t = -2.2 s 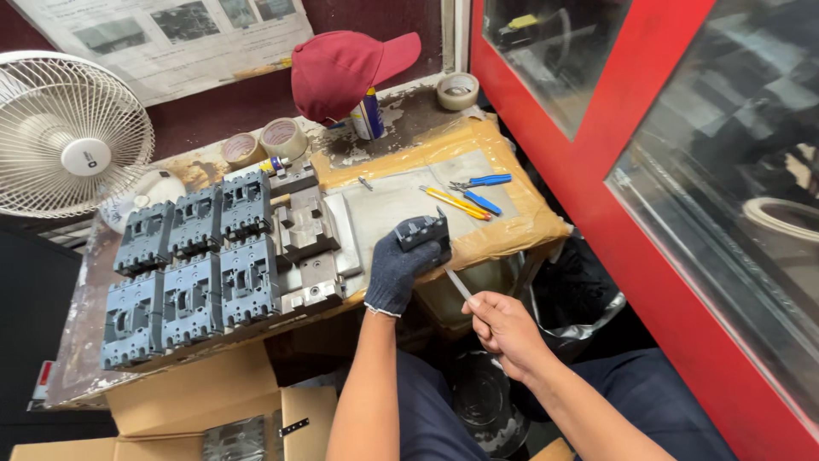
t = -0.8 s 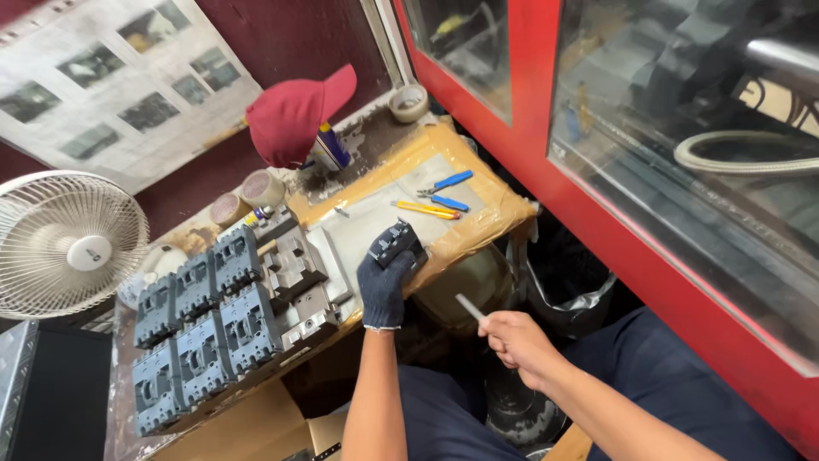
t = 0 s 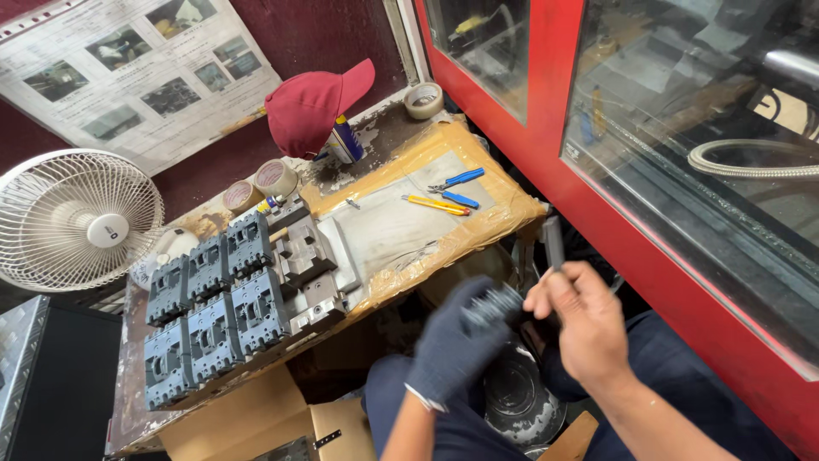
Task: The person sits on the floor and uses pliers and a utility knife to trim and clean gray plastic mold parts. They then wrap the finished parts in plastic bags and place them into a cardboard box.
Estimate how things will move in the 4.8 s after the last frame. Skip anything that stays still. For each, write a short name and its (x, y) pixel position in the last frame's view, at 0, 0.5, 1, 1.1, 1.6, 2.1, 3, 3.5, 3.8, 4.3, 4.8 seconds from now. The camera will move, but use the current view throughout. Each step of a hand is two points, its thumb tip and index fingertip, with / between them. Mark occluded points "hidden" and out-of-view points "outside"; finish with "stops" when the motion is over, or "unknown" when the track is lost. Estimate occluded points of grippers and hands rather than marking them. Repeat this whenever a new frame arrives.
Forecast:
gray plastic molded housing: (493, 309) (418, 232) (409, 222) (407, 223) (407, 231) (499, 387) (482, 354) (559, 379) (524, 384) (512, 372) (509, 368)
flat metal file with tan handle: (555, 259) (462, 281) (433, 248) (432, 245) (453, 294) (494, 299) (423, 242) stops
yellow utility knife: (436, 204) (436, 204) (436, 204) (436, 204) (436, 204) (436, 204) (530, 295) (601, 395) (579, 424) (545, 417) (540, 417)
left hand: (496, 322)/(476, 277) (422, 238)/(416, 216) (415, 228)/(409, 208) (416, 231)/(409, 208) (416, 240)/(404, 211) (495, 396)/(497, 380) (480, 343)/(486, 329) (513, 346)/(544, 353) (492, 352)/(527, 350) (479, 345)/(509, 339) (481, 344)/(510, 340)
right hand: (548, 281)/(537, 286) (473, 287)/(471, 302) (427, 254)/(426, 265) (429, 254)/(427, 266) (462, 296)/(463, 311) (497, 319)/(492, 315) (512, 287)/(509, 291) (579, 411)/(582, 390) (566, 433)/(566, 415) (539, 420)/(547, 419) (534, 427)/(542, 430)

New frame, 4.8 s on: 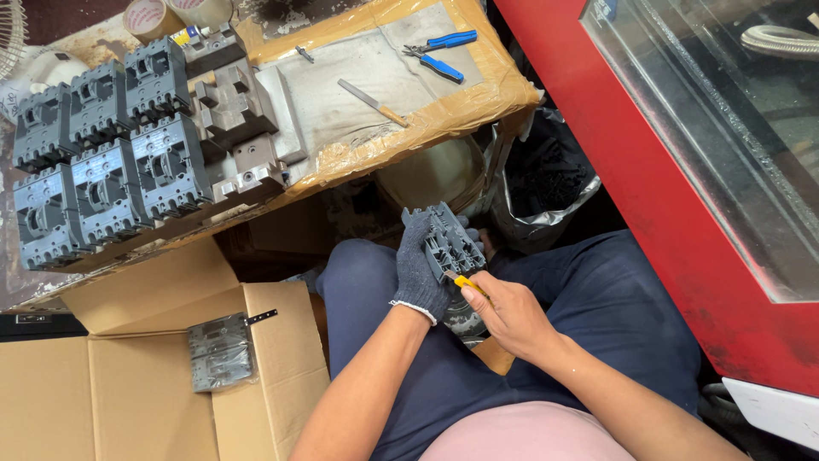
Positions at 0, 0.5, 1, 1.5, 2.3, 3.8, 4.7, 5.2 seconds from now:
gray plastic molded housing: (448, 242) (436, 228) (431, 230) (425, 229) (424, 231) (457, 232) (453, 238) (480, 259)
yellow utility knife: (471, 287) (473, 295) (454, 295) (476, 259) (468, 258) (469, 267) (495, 254) (533, 232)
left hand: (423, 216)/(453, 215) (411, 213)/(437, 194) (414, 218)/(433, 195) (387, 211)/(417, 194) (391, 210)/(415, 196) (439, 232)/(445, 184) (405, 217)/(455, 187) (464, 241)/(495, 228)
right hand: (463, 295)/(470, 299) (467, 297)/(469, 292) (454, 304)/(462, 297) (482, 268)/(482, 247) (476, 269)/(476, 252) (474, 278)/(491, 285) (481, 267)/(493, 247) (518, 245)/(519, 232)

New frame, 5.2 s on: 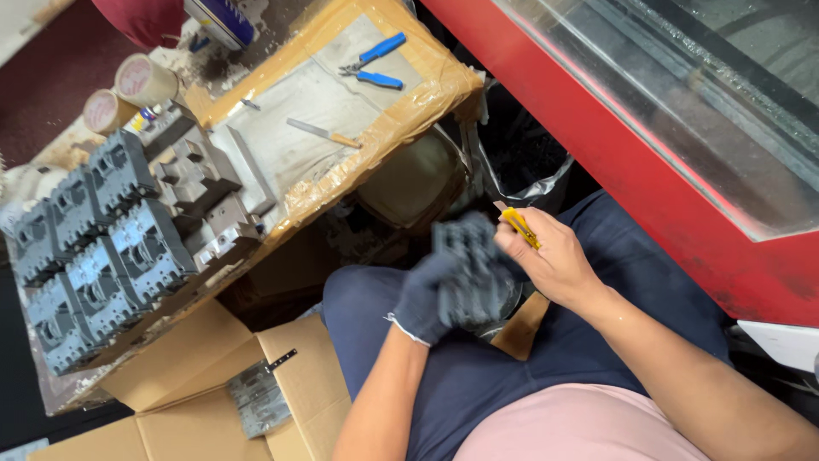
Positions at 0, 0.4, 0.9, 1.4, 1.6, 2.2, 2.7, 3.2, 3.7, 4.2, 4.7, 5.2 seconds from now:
gray plastic molded housing: (468, 270) (430, 254) (429, 256) (420, 249) (416, 251) (414, 254) (414, 252) (419, 255) (422, 256) (420, 248) (426, 247) (422, 253)
yellow utility knife: (520, 227) (468, 294) (467, 298) (467, 294) (477, 271) (473, 269) (482, 263) (473, 282) (472, 284) (448, 340) (487, 272) (494, 266)
left hand: (447, 258)/(478, 234) (400, 241)/(432, 217) (404, 243)/(427, 219) (393, 238)/(414, 212) (390, 241)/(414, 217) (395, 247)/(418, 226) (389, 248)/(415, 219) (391, 250)/(414, 216) (397, 248)/(417, 216) (402, 239)/(416, 213) (408, 242)/(426, 214) (397, 262)/(406, 198)
right hand: (501, 248)/(501, 234) (473, 300)/(482, 300) (469, 308)/(475, 309) (477, 298)/(467, 286) (483, 284)/(469, 263) (481, 279)/(464, 259) (486, 273)/(472, 257) (474, 287)/(466, 275) (474, 289)/(467, 278) (455, 344)/(452, 338) (471, 283)/(462, 271) (480, 278)/(476, 249)

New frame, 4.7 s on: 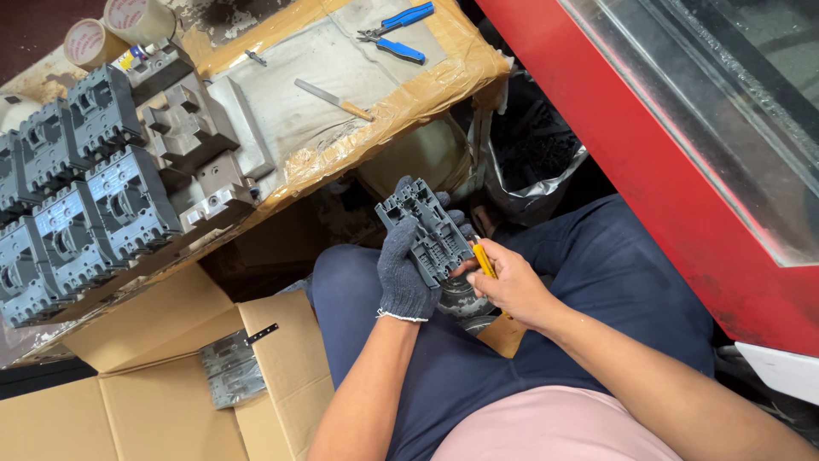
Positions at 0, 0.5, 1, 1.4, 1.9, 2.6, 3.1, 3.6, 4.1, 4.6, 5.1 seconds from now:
gray plastic molded housing: (426, 232) (424, 238) (432, 241) (447, 238) (441, 253) (491, 229) (227, 159) (205, 161) (214, 151) (195, 187) (195, 187)
gray plastic molded housing: (104, 110) (104, 110) (104, 110) (104, 110) (104, 110) (104, 110) (104, 110) (104, 110) (104, 110) (122, 77) (213, 93)
yellow utility knife: (485, 262) (495, 257) (485, 260) (465, 259) (463, 280) (547, 230) (515, 250) (489, 240) (485, 241) (484, 245) (490, 210)
left hand: (407, 226)/(428, 197) (398, 247)/(410, 179) (410, 249)/(418, 182) (442, 260)/(440, 192) (424, 258)/(435, 197) (470, 245)/(433, 208) (249, 157)/(195, 128) (200, 123)/(168, 126) (203, 123)/(132, 105) (141, 84)/(89, 90) (223, 135)/(226, 107)
right hand: (468, 272)/(458, 259) (479, 269)/(479, 239) (494, 278)/(481, 256) (471, 276)/(486, 281) (473, 291)/(479, 284) (506, 249)/(512, 233) (499, 250)/(489, 233) (485, 256)/(475, 239) (486, 256)/(475, 236) (481, 255)/(473, 240) (478, 213)/(473, 201)

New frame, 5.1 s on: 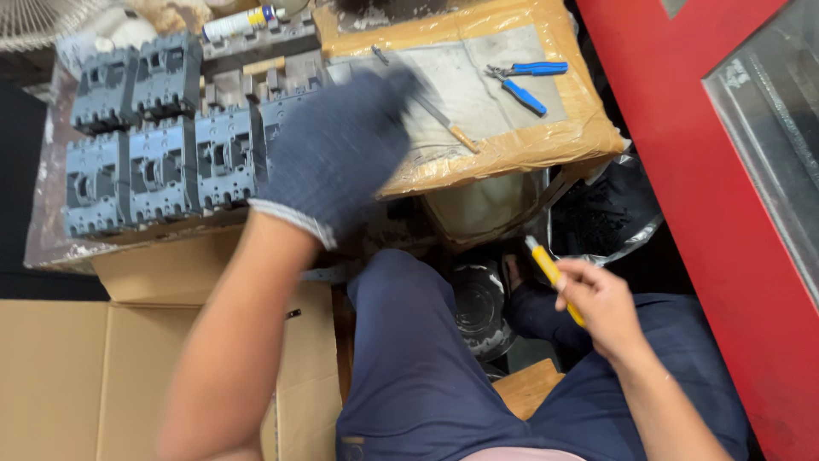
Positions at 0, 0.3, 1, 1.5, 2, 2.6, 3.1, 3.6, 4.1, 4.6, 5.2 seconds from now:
gray plastic molded housing: (390, 96) (545, 367) (454, 318) (490, 343) (551, 318) (555, 350) (528, 325) (521, 325) (564, 345) (593, 375) (577, 347)
yellow utility knife: (555, 278) (495, 152) (482, 112) stops
clear plastic bag: hidden hidden hidden hidden (612, 344) (585, 336) (558, 332) (595, 324) (584, 318) (637, 299) (616, 304)
left hand: (377, 136)/(388, 111) (526, 379)/(525, 368) (508, 346)/(509, 338) (506, 326)/(510, 316) (517, 334)/(569, 294) (530, 352)/(561, 320) (509, 314)/(527, 296) (504, 312)/(515, 301) (542, 336)/(551, 322) (564, 362)/(574, 343) (549, 346)/(555, 311)
right hand: (556, 281)/(551, 267) (515, 168)/(503, 162) (463, 208)/(464, 201) (519, 199)/(516, 195) (593, 312)/(573, 316) (609, 341)/(571, 337) (572, 333)/(566, 336) (616, 307)/(596, 320) (612, 307)/(598, 322) (675, 297)/(650, 306) (628, 320)/(599, 310)

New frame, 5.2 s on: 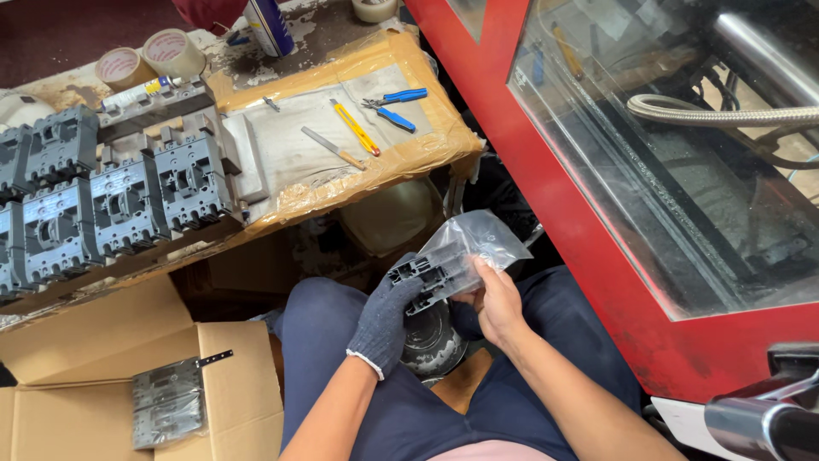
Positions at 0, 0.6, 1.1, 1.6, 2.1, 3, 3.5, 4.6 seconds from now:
gray plastic molded housing: (433, 277) (424, 271) (433, 274) (439, 287) (445, 331) (450, 290) (139, 377) (129, 454)
clear plastic bag: (471, 250) (433, 261) (443, 270) (438, 281) (445, 327) (450, 286) (137, 375) (129, 451)
left hand: (414, 282)/(420, 259) (415, 277)/(404, 253) (438, 276)/(411, 253) (434, 298)/(419, 272) (430, 282)/(438, 269) (458, 298)/(438, 260) (130, 383)/(105, 368) outside
right hand: (480, 259)/(462, 259) (448, 280)/(458, 258) (449, 274)/(456, 283) (455, 272)/(461, 280) (470, 266)/(460, 267) (440, 312)/(452, 280) (405, 314)/(398, 294) (430, 303)/(432, 294)

